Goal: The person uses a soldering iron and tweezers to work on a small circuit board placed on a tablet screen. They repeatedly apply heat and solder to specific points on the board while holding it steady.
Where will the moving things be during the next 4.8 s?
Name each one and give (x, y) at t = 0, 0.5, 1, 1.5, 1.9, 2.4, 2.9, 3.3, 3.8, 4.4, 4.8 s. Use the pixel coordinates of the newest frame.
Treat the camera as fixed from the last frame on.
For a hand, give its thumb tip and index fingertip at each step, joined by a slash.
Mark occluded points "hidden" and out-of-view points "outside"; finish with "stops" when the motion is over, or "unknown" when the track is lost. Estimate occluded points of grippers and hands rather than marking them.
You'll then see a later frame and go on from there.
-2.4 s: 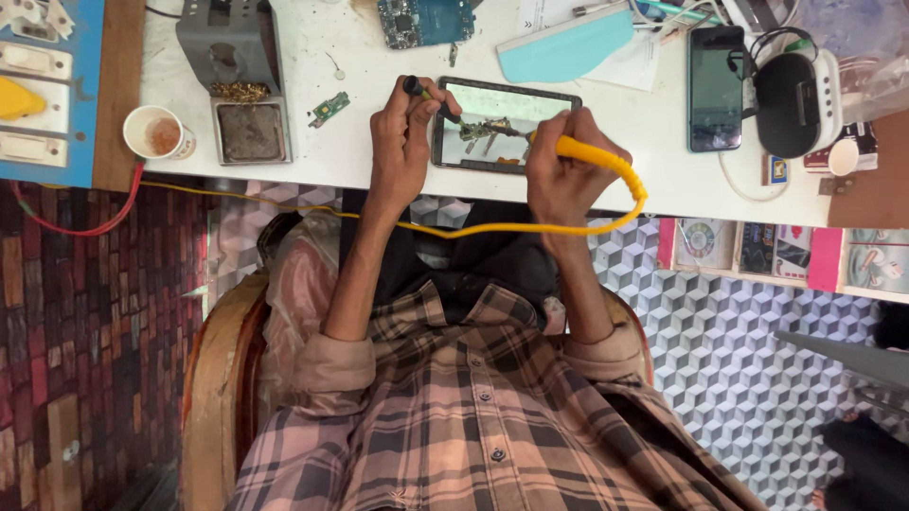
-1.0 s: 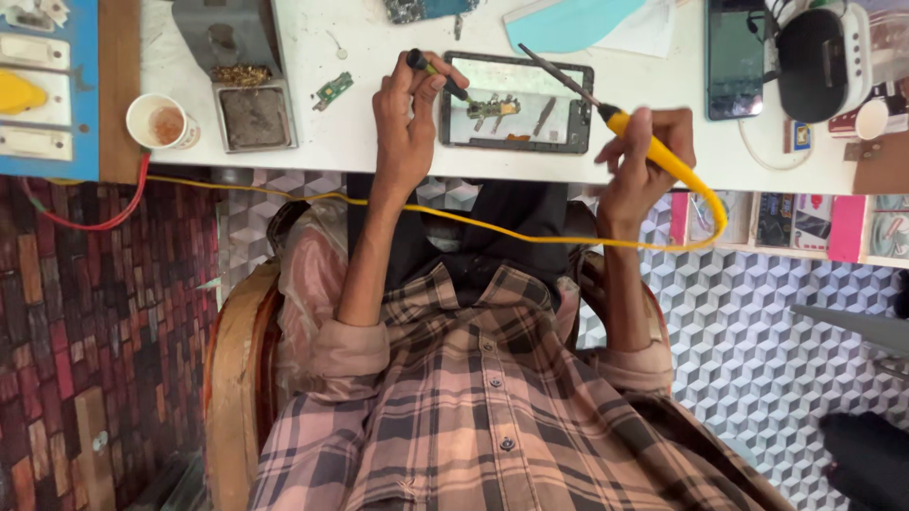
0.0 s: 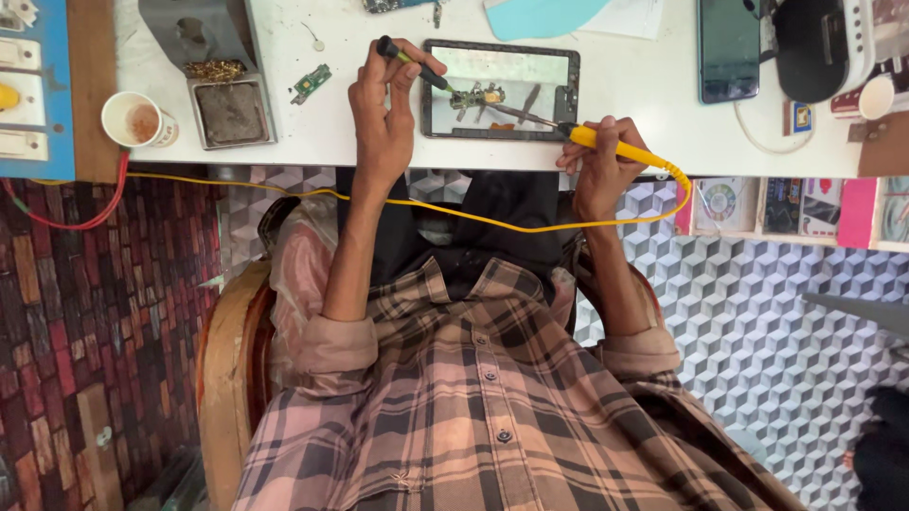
yellow soldering iron: (582, 135) (579, 139) (585, 136) (584, 138) (587, 139) (554, 135) (561, 144) (620, 122) (591, 158) (615, 167) (613, 167)
black and green screwdriver: (416, 67) (413, 68) (412, 68) (412, 64) (414, 64) (411, 67) (416, 64) (420, 65) (408, 65) (466, 84) (410, 72)
left hand: (413, 59)/(425, 60) (405, 59)/(420, 56) (411, 56)/(422, 55) (408, 62)/(419, 53) (412, 60)/(421, 55) (408, 60)/(427, 58) (413, 59)/(427, 55) (420, 60)/(428, 59) (403, 62)/(412, 56) (471, 95)/(478, 81) (414, 69)/(418, 59)
right hand: (610, 121)/(592, 136) (606, 119)/(592, 140) (615, 121)/(598, 138) (613, 124)/(596, 139) (614, 124)/(600, 139) (578, 115)/(581, 148) (591, 125)/(583, 156) (627, 140)/(636, 120) (610, 171)/(604, 153) (625, 181)/(633, 162) (617, 184)/(625, 163)

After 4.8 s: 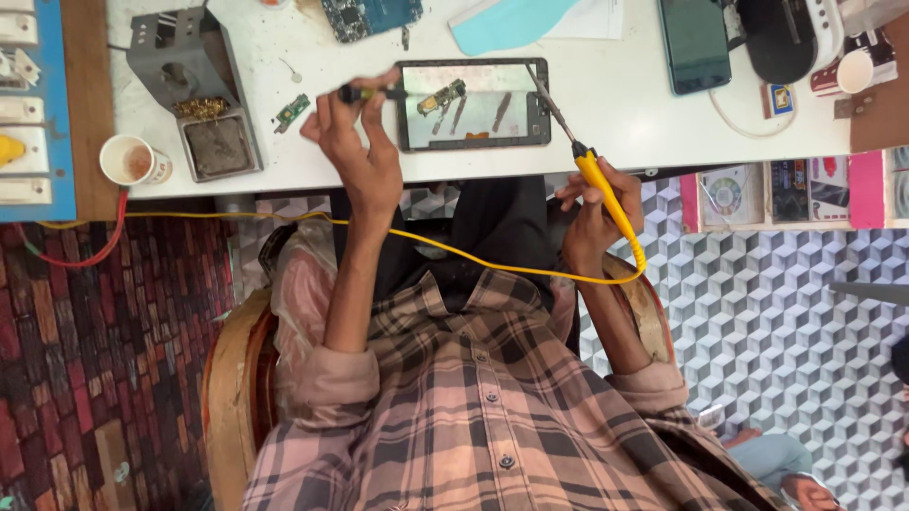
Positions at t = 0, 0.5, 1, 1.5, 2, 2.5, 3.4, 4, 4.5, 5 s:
yellow soldering iron: (589, 168) (568, 155) (582, 133) (572, 129) (569, 133) (569, 136) (568, 137) (567, 136) (560, 121) (528, 90)
black and green screwdriver: (372, 94) (412, 77) (376, 85) (376, 86) (374, 93) (370, 86) (368, 89) (369, 90) (372, 92) (377, 85)
small green circuit board: (442, 97) (434, 107) (434, 110) (432, 102) (425, 101) (428, 103) stops
left hand: (376, 91)/(380, 81) (409, 75)/(418, 69) (373, 79)/(382, 76) (369, 89)/(377, 82) (368, 88)/(383, 88) (368, 79)/(381, 83) (369, 83)/(382, 86) stops
right hand: (594, 184)/(603, 163) (570, 170)/(581, 151) (619, 112)/(596, 130) (601, 113)/(584, 128) (599, 118)/(581, 133) (599, 121)/(582, 136) (598, 119)/(580, 135) (599, 121)/(583, 136) (588, 99)/(582, 129) (505, 58)/(534, 104)

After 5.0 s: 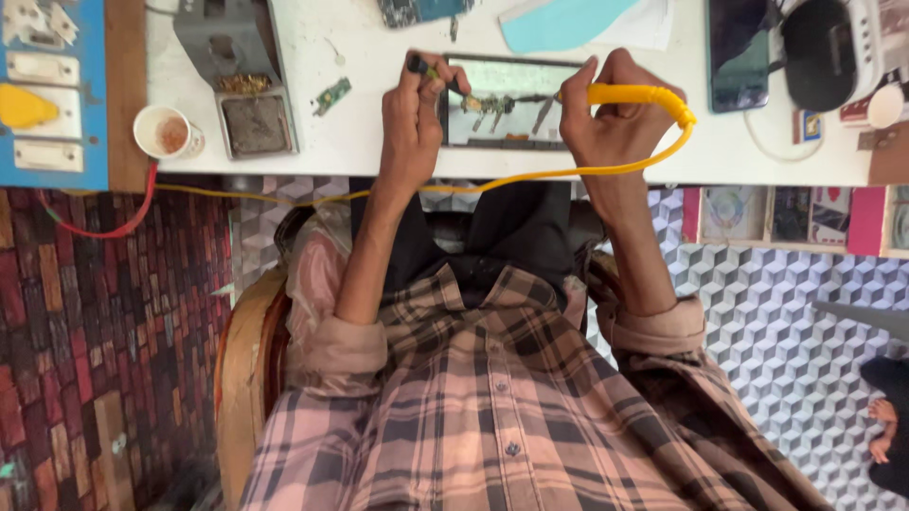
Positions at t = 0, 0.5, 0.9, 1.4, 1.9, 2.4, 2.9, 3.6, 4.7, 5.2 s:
yellow soldering iron: (596, 94) (601, 103) (622, 133) (609, 136) (610, 132) (614, 124) (614, 129) (623, 118) stops
right hand: (579, 61)/(601, 108) (628, 77)/(620, 103) (660, 125)/(635, 131) (646, 125)/(624, 135) (646, 116)/(622, 129) (646, 109)/(627, 127) (653, 114)/(628, 129) (663, 112)/(635, 116) stops

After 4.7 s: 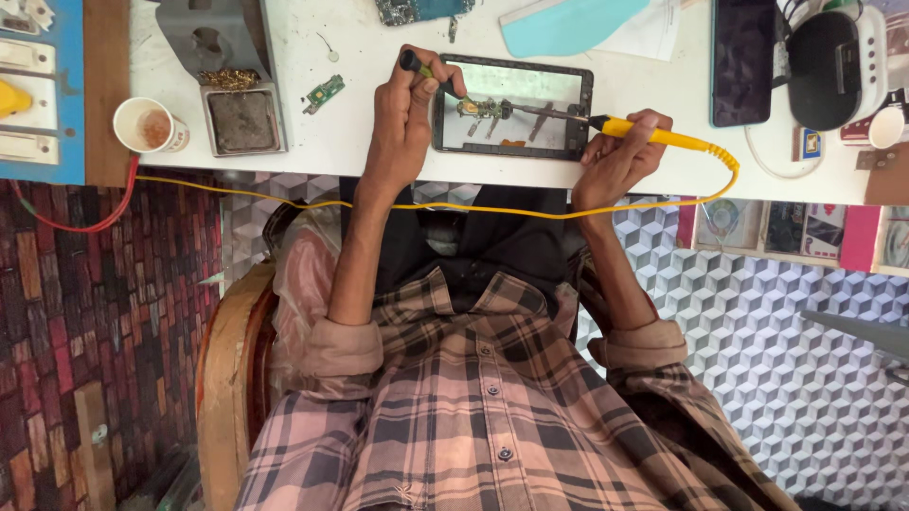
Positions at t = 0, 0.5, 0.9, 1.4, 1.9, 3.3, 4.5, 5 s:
yellow soldering iron: (616, 128) (616, 127) (612, 127) (612, 127) (588, 119) (619, 125) (614, 128) (612, 130)
right hand: (655, 124)/(628, 124) (656, 122)/(629, 122) (654, 119)/(627, 120) (650, 122)/(625, 124) (604, 97)/(601, 114) (663, 112)/(637, 125) (657, 113)/(635, 127) (653, 113)/(631, 128)

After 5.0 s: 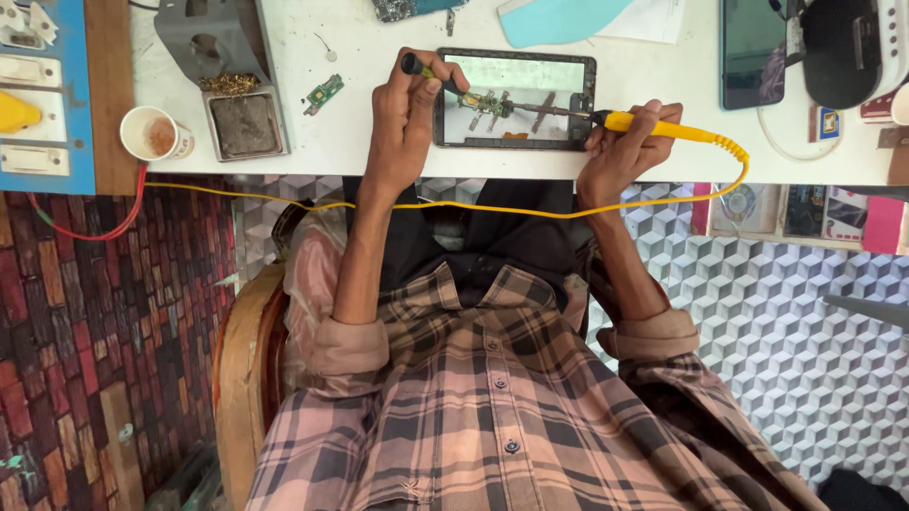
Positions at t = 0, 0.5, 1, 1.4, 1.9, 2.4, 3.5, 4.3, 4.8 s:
yellow soldering iron: (619, 122) (621, 119) (618, 120) (618, 121) (619, 121) (606, 127) (577, 104) (616, 136) (616, 135)
right hand: (661, 104)/(639, 120) (663, 104)/(641, 118) (658, 106)/(637, 121) (659, 105)/(637, 119) (659, 108)/(637, 121) (638, 106)/(630, 125) (573, 70)/(583, 114) (655, 124)/(627, 128) (653, 123)/(625, 132)

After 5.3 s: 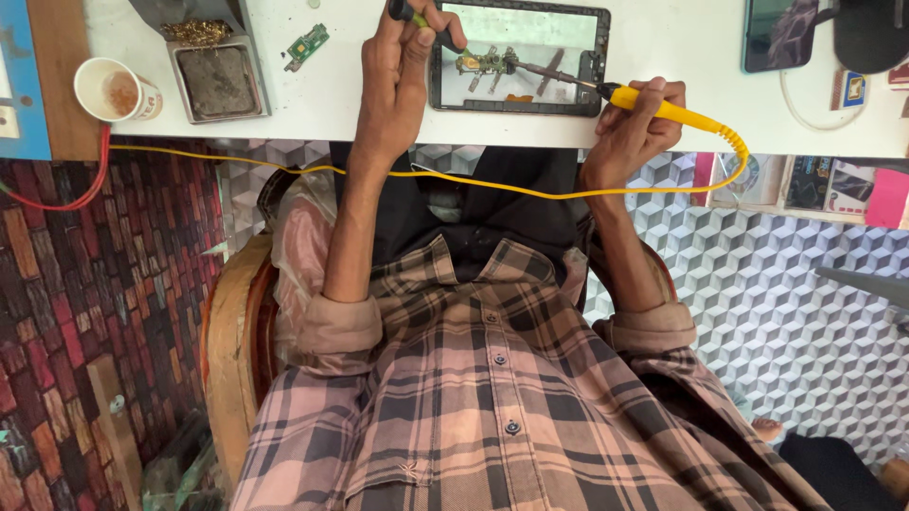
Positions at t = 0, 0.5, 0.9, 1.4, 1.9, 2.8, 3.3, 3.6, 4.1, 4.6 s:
yellow soldering iron: (625, 98) (659, 85) (634, 76) (669, 77) (665, 83) (636, 90) (624, 100) (622, 101) (638, 99) (631, 100)
right hand: (664, 83)/(634, 97) (704, 82)/(659, 71) (627, 81)/(641, 63) (686, 74)/(678, 73) (678, 72)/(671, 85) (669, 79)/(639, 92) (653, 84)/(627, 98) (648, 80)/(627, 98) (676, 82)/(644, 98) (668, 86)/(636, 96)

